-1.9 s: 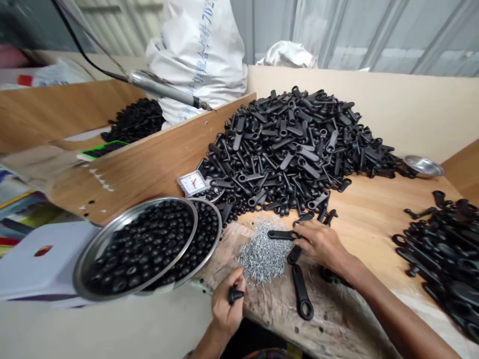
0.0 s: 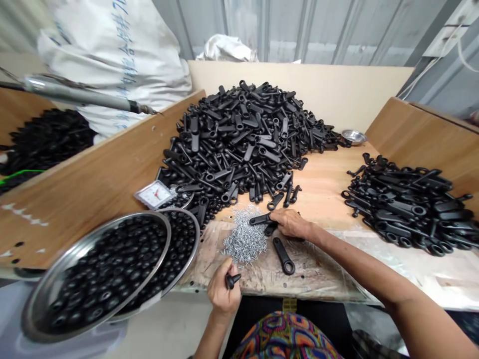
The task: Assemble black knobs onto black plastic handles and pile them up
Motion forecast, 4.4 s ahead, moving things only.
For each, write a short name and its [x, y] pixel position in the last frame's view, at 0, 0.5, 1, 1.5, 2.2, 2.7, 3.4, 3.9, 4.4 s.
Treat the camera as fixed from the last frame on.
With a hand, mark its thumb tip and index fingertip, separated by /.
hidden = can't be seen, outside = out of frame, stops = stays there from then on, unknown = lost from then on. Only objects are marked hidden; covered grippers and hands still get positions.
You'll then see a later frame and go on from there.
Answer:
black plastic handle: [231, 280] [233, 281] [234, 285] [233, 289] [232, 291] [232, 288] [232, 280] [232, 287] [231, 290]
black plastic handle: [261, 219] [301, 233] [295, 226] hidden hidden hidden hidden hidden hidden
black plastic handle: [271, 228] [299, 222] hidden hidden hidden hidden hidden hidden hidden
black plastic handle: hidden hidden hidden hidden hidden [234, 207] [299, 228] hidden hidden
left hand: [233, 270]/[231, 260] [234, 270]/[232, 260] [234, 272]/[232, 261] [230, 277]/[229, 264] [230, 279]/[230, 265] [231, 277]/[230, 263] [236, 270]/[233, 261] [232, 277]/[231, 264] [230, 279]/[230, 265]
right hand: [281, 223]/[275, 225] [325, 237]/[316, 237] [288, 211]/[285, 213] [226, 206]/[227, 207] [198, 211]/[200, 211] [242, 203]/[244, 203] [321, 236]/[318, 233] [234, 228]/[232, 225] [222, 214]/[221, 215]

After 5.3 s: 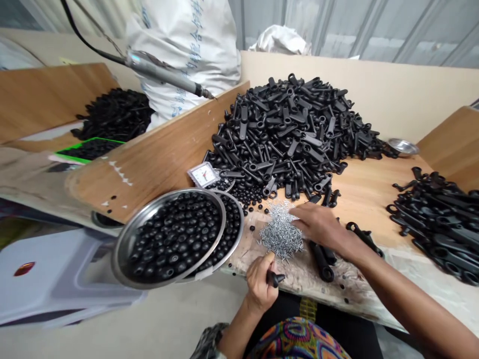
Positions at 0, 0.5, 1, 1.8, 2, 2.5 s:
black plastic handle: [274, 278] [271, 280] [284, 245] [328, 213] [320, 210] [327, 214]
round black knob: hidden hidden [329, 229] [345, 207] [340, 208] [337, 213]
left hand: [272, 268]/[274, 256] [269, 271]/[272, 257] [291, 244]/[290, 234] [331, 213]/[333, 211] [329, 213]/[330, 214] [325, 220]/[327, 211]
right hand: [297, 219]/[295, 219] [252, 212]/[252, 212] [332, 231]/[323, 224] [349, 206]/[341, 204] [347, 210]/[338, 208] [339, 215]/[335, 212]

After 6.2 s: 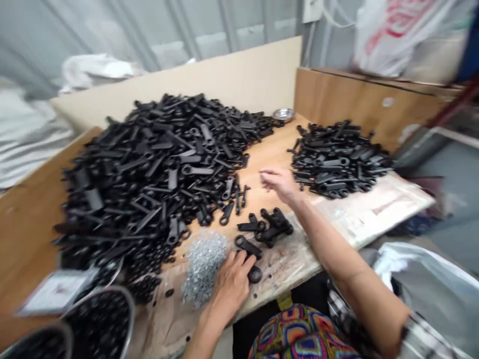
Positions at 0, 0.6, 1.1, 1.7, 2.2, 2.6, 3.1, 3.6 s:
black plastic handle: [250, 269] [237, 217] [229, 208] [233, 216] [234, 216] [231, 212] [233, 208] [237, 207]
round black knob: hidden hidden hidden hidden [250, 197] [242, 200] [239, 203] [241, 204]
left hand: [242, 274]/[256, 262] [247, 225]/[241, 213] [232, 210]/[227, 203] [231, 215]/[232, 205] [243, 220]/[241, 221] [237, 215]/[239, 210] [236, 213]/[236, 202] [239, 216]/[236, 206]
right hand: [264, 177]/[262, 172] [258, 182]/[256, 188] [245, 202]/[243, 207] [247, 203]/[245, 206] [250, 200]/[247, 200] [244, 200]/[241, 198] [241, 202]/[239, 204] [243, 203]/[243, 207]

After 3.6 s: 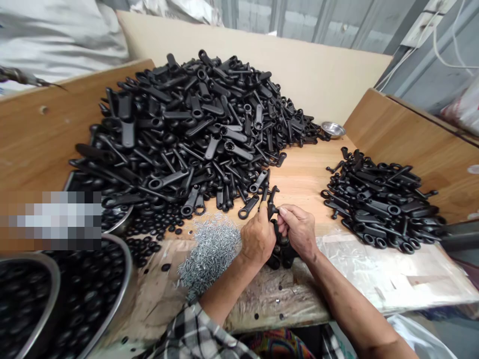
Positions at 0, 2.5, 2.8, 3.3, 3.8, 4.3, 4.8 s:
black plastic handle: hidden [242, 216] [251, 219] [263, 214] [259, 213] [264, 213] [268, 213]
round black knob: hidden [233, 219] [266, 218] [273, 215] [279, 211] [274, 212] [276, 214]
left hand: [265, 220]/[265, 207] [251, 207]/[257, 205] [263, 215]/[266, 213] [272, 220]/[269, 219] [264, 217]/[264, 213] [264, 216]/[264, 205] [263, 223]/[264, 208]
right hand: [282, 211]/[278, 214] [235, 227]/[231, 221] [267, 223]/[264, 217] [273, 226]/[269, 227] [282, 213]/[275, 208] [278, 213]/[272, 213] [278, 213]/[277, 223]

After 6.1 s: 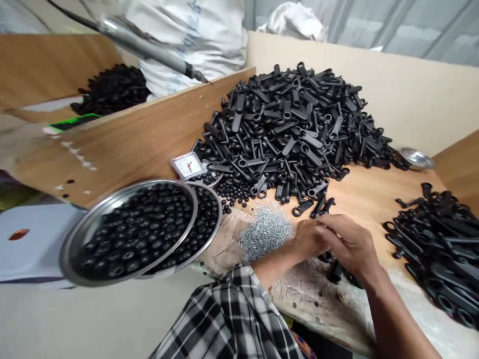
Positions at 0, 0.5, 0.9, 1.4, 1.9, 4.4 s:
black plastic handle: hidden hidden hidden [330, 243] [330, 243] [341, 231]
round black knob: hidden hidden [272, 186] [351, 217] [350, 219] hidden
right hand: [320, 231]/[312, 228] [244, 208]/[242, 207] [280, 195]/[273, 188] [358, 217]/[349, 212] [352, 220]/[344, 218] [400, 240]/[390, 236]

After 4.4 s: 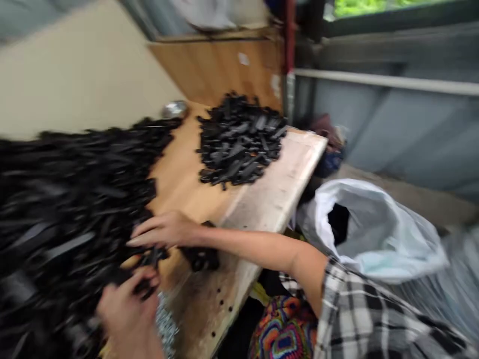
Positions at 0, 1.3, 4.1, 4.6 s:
black plastic handle: [135, 279] [151, 267] hidden hidden
left hand: [150, 259]/[151, 264] [140, 282]/[135, 267] unknown
right hand: [132, 246]/[134, 246] [124, 282]/[125, 278] outside outside

